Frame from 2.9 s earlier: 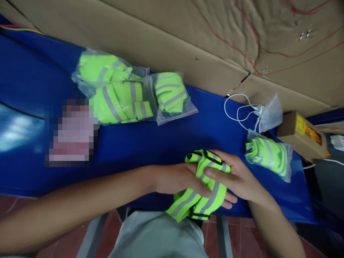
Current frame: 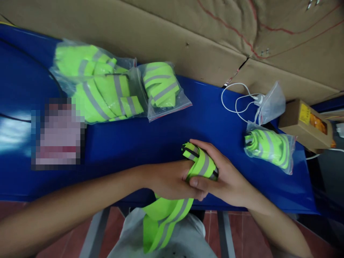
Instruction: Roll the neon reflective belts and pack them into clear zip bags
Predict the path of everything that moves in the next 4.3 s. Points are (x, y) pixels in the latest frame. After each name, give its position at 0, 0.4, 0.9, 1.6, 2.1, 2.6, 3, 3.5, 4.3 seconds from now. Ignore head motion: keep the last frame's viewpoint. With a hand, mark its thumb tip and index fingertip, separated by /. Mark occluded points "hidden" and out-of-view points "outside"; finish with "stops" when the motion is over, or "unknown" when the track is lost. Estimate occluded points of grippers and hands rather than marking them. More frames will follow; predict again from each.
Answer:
neon yellow reflective belt: (196, 171) (208, 162) (216, 151) (213, 153) (210, 159) (210, 170) (201, 167) (206, 158) (222, 160)
left hand: (204, 198)/(201, 203) (211, 203)/(221, 200) (213, 156)/(215, 162) (199, 164)/(212, 147) (211, 193)/(214, 188) (210, 198)/(218, 199) (211, 187)/(206, 184) (219, 190)/(219, 172) (209, 193)/(205, 194)
right hand: (190, 186)/(191, 142) (204, 158)/(203, 138) (215, 144)/(223, 122) (215, 146)/(222, 124) (213, 151)/(217, 135) (216, 138)/(214, 136) (193, 184)/(195, 139) (199, 157)/(206, 132) (234, 143)/(213, 148)

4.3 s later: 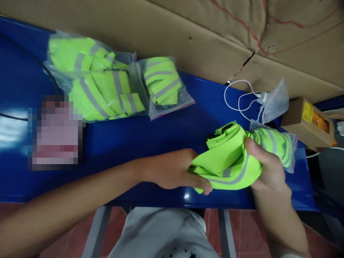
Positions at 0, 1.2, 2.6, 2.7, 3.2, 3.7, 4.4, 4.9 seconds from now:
neon yellow reflective belt: (227, 159) (218, 147) (222, 163) (220, 169) (220, 161) (217, 147) (214, 150) (209, 141)
clear zip bag: (276, 101) (276, 101) (264, 112) (259, 115) (243, 116) (232, 116) (221, 114) (224, 107)
left hand: (213, 193)/(209, 193) (224, 173)/(221, 153) (208, 170)/(218, 153) (204, 171)/(222, 156) (218, 167)/(218, 145) (217, 153)/(216, 135) (217, 153)/(218, 132) (212, 139)/(206, 129)
right hand: (240, 142)/(217, 148) (226, 154)/(223, 142) (220, 136)/(218, 130) (227, 129)/(227, 126) (222, 132)/(218, 126) (222, 142)/(217, 127) (235, 134)/(228, 127) (237, 139)/(225, 131)

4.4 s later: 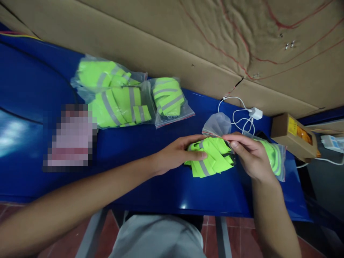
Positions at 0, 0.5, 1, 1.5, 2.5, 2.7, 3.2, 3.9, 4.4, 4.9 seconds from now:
neon yellow reflective belt: (211, 156) (206, 148) (210, 157) (208, 153) (207, 136) (209, 134) (202, 134) (199, 131) (198, 136) (198, 153)
clear zip bag: (217, 125) (219, 119) (231, 130) (220, 126) (208, 104) (212, 95) (194, 107) (195, 121) (201, 141) (207, 154)
left hand: (213, 158)/(215, 140) (209, 146)/(205, 138) (205, 152)/(213, 138) (211, 151)/(202, 143) (208, 144)/(192, 138) (209, 143)/(194, 121) (207, 139)/(203, 124) (212, 153)/(209, 138) (217, 226)/(214, 218) (212, 162)/(214, 144)
right hand: (229, 143)/(223, 137) (231, 147)/(220, 139) (222, 151)/(221, 134) (232, 142)/(239, 136) (206, 150)/(206, 140) (208, 149)/(209, 138) (211, 142)/(208, 139) (204, 150)/(214, 141) (209, 141)/(223, 151) (228, 169)/(236, 151)

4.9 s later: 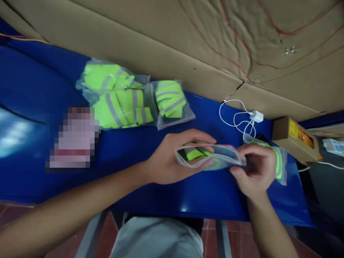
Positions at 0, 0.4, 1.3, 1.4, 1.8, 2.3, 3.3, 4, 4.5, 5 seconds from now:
neon yellow reflective belt: (200, 156) (198, 177) (192, 168) (192, 170) (193, 170) (195, 171) (192, 182) (193, 185) (193, 178) (197, 176)
clear zip bag: (210, 156) (202, 167) (195, 163) (195, 165) (194, 166) (196, 167) (193, 179) (193, 184) (194, 175) (197, 172)
left hand: (214, 165)/(216, 146) (212, 136)/(215, 142) (208, 141)/(204, 139) (209, 142)/(206, 139) (202, 130)/(202, 141) (204, 130)/(207, 139) (208, 150)/(206, 151) (205, 149)/(206, 153) (199, 142)/(201, 144) (196, 145)/(196, 150)
right hand: (229, 172)/(237, 154) (232, 146)/(224, 147) (225, 140)/(220, 146) (225, 141)/(219, 145) (220, 142)/(216, 146) (216, 144)/(214, 148) (210, 153)/(210, 153) (208, 155)/(208, 157) (208, 151)/(205, 151) (208, 151)/(205, 157)

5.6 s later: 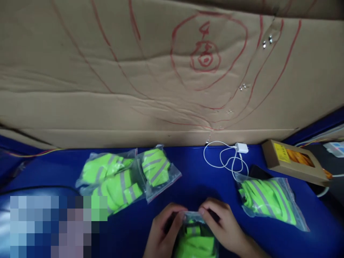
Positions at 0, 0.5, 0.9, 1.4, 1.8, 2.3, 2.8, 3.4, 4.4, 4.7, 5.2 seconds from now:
neon yellow reflective belt: (196, 241) (194, 244) outside outside outside outside outside outside (186, 203) (184, 200) (183, 197)
clear zip bag: (196, 236) (195, 240) (194, 255) outside outside outside outside outside (189, 227) (185, 216) (184, 215)
left hand: (184, 211)/(188, 215) (183, 208)/(186, 210) (184, 214)/(188, 217) (186, 210)/(189, 210) (184, 222)/(185, 217) (185, 225)/(186, 219) (185, 225)/(186, 220) (183, 226)/(182, 204) outside/(184, 247) (190, 253)/(192, 249) (192, 245)/(193, 246)
right hand: (201, 208)/(201, 217) (204, 200)/(201, 211) (206, 203)/(203, 213) (205, 203)/(202, 211) (197, 213)/(198, 219) (196, 221)/(196, 222) (193, 224)/(193, 224) (193, 223)/(191, 218) (198, 249)/(202, 241) (193, 250)/(196, 247) (194, 243)/(198, 241)

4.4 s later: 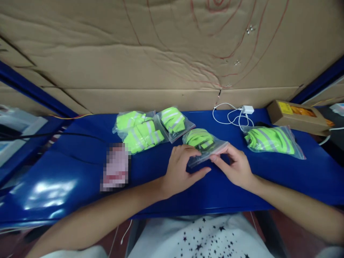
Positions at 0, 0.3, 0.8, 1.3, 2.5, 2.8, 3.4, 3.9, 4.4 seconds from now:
neon yellow reflective belt: (199, 140) (197, 139) (196, 139) (196, 140) (203, 134) (201, 140) (192, 150) (217, 131) (211, 124)
clear zip bag: (204, 146) (200, 142) (199, 144) (198, 144) (201, 137) (197, 141) (188, 149) (218, 129) (238, 86)
left hand: (207, 168)/(201, 157) (206, 162)/(206, 163) (207, 160)/(207, 166) (207, 163)/(206, 165) (184, 138)/(183, 142) (185, 139)/(182, 143) (178, 134)/(181, 138) (188, 137)/(186, 135) (203, 164)/(209, 165)
right hand: (212, 156)/(214, 156) (208, 159)/(210, 160) (208, 159)/(211, 160) (207, 159)/(211, 160) (225, 131)/(219, 128) (213, 138)/(209, 130) (208, 148)/(205, 160) (242, 118)/(244, 118) (269, 48)/(269, 49)

